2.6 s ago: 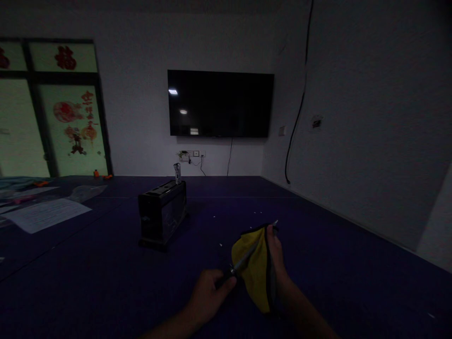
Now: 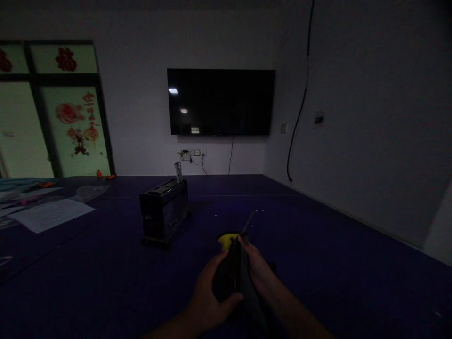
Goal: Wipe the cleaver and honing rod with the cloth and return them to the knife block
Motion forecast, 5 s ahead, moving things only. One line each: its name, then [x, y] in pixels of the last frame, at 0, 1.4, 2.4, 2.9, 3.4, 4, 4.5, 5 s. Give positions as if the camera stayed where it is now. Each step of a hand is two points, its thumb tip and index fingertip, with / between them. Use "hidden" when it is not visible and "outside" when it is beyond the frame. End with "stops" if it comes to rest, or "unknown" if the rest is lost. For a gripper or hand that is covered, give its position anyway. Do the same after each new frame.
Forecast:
honing rod with black handle: [242, 234] [153, 138] [158, 143] [163, 146] [166, 156] [169, 165] [170, 167] [171, 170]
grey and yellow cloth: [237, 273] [229, 280] [229, 280] [229, 279] [229, 281] [229, 281] [229, 282] [253, 281]
left hand: [239, 297]/[227, 254] [150, 121]/[148, 135] [160, 128]/[155, 139] [166, 130]/[163, 140] unknown
right hand: [236, 237]/[233, 244] [225, 265]/[224, 270] [225, 265]/[224, 271] [225, 265]/[223, 267] [225, 266]/[224, 271] [225, 266]/[224, 271] [225, 266]/[225, 272] [211, 289]/[207, 272]

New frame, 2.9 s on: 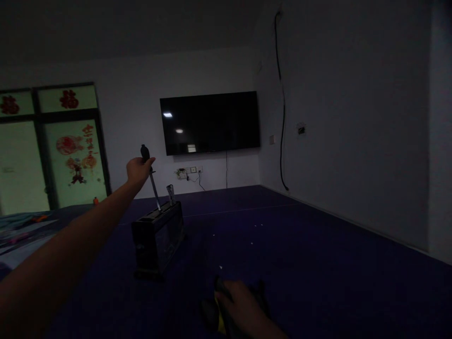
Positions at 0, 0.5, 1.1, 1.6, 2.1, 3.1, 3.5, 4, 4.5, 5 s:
honing rod with black handle: [150, 174] [155, 182] [158, 190] [159, 192] [159, 196] [158, 197] [158, 197] [161, 196] [166, 194] [214, 180]
grey and yellow cloth: [223, 312] [223, 314] [224, 314] [224, 315] [243, 312] [227, 322] [228, 325] [221, 326] stops
black knife block: [158, 238] [158, 238] [158, 238] [158, 238] [161, 235] [158, 236] [157, 236] [163, 234] [170, 230] [213, 221]
right hand: [219, 295]/[217, 297] [219, 296]/[219, 302] [219, 295]/[219, 302] [219, 296]/[220, 303] [199, 326]/[196, 305] outside outside/[184, 323] [158, 262]/[181, 231] [161, 237]/[189, 215] [215, 214]/[241, 199]

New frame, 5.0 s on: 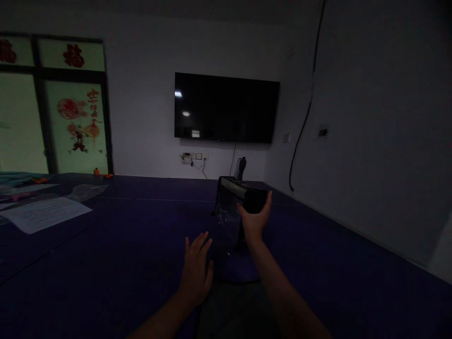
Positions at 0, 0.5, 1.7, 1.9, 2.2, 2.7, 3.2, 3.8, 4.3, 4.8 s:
honing rod with black handle: [242, 169] [319, 175] [330, 189] [328, 188] [325, 189] stops
grey and yellow cloth: [237, 309] [237, 309] [237, 309] [237, 309] [237, 309] [237, 309] [232, 313] [307, 247] [317, 275] [335, 294]
black knife block: [239, 211] [316, 220] [326, 234] stops
left hand: [206, 260]/[213, 242] [215, 263]/[222, 246] [218, 266]/[225, 253] [218, 266]/[225, 254] [220, 266]/[226, 258] [218, 265]/[225, 261] [216, 265]/[223, 265] [216, 265]/[222, 262] [217, 267]/[223, 263] [217, 268]/[223, 265]
right hand: [241, 204]/[271, 193] [312, 213]/[362, 207] [329, 226]/[382, 224] [328, 227]/[377, 224] [326, 227]/[372, 223] [310, 223]/[353, 213] outside/[227, 307] [336, 243]/[331, 241] [317, 255]/[312, 250] [292, 265]/[288, 266]

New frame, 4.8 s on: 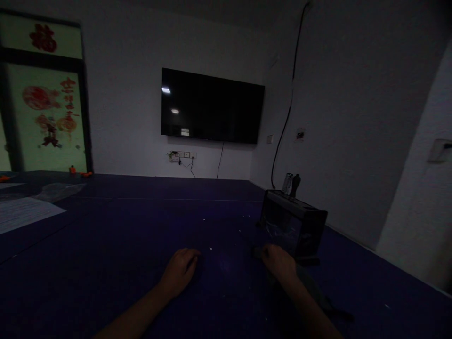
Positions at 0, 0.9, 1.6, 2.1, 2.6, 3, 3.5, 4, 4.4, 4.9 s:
grey and yellow cloth: [300, 276] [300, 278] [300, 278] [300, 279] [299, 278] [302, 292] [305, 292] [293, 284] stops
left hand: [196, 259]/[202, 257] [196, 260]/[203, 259] [197, 260]/[202, 260] [197, 261]/[202, 261] [198, 260]/[200, 265] [192, 254]/[190, 266] [160, 247]/[166, 254] [176, 247]/[177, 259] [176, 244]/[176, 259] [174, 244]/[175, 257]
right hand: [265, 254]/[263, 255] [266, 253]/[263, 255] [266, 253]/[263, 256] [265, 252]/[264, 256] [264, 253]/[263, 257] [265, 254]/[266, 258] [273, 245]/[274, 244] [287, 244]/[285, 252] [301, 247]/[316, 237] [289, 238]/[333, 237]

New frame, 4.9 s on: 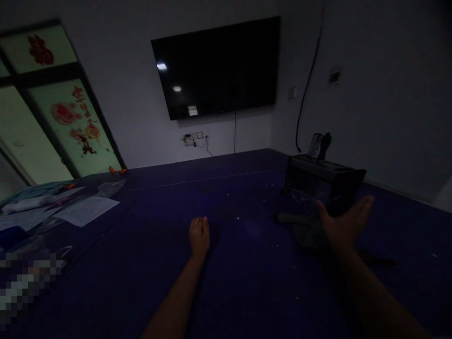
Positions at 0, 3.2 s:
honing rod with black handle: [324, 146] [322, 129]
black knife block: [322, 186] [319, 175]
right hand: [316, 203]/[370, 197] [322, 165]/[360, 153]

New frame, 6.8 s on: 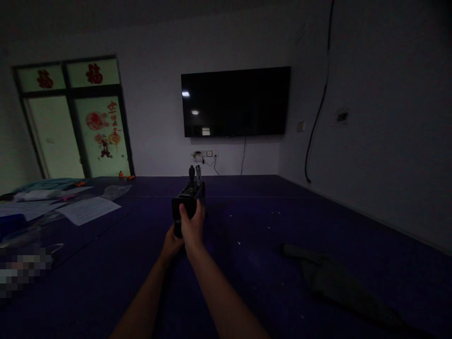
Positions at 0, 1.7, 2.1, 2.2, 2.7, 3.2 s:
grey and yellow cloth: [332, 281] [330, 278] [286, 261] [274, 267] [260, 263] [253, 271]
left hand: [189, 234]/[184, 221] [186, 230]/[163, 216] stops
right hand: [182, 205]/[197, 199] [308, 257]/[307, 255] [272, 234]/[266, 229] [255, 243]/[250, 235] [262, 259]/[255, 246] [241, 236]/[241, 254]

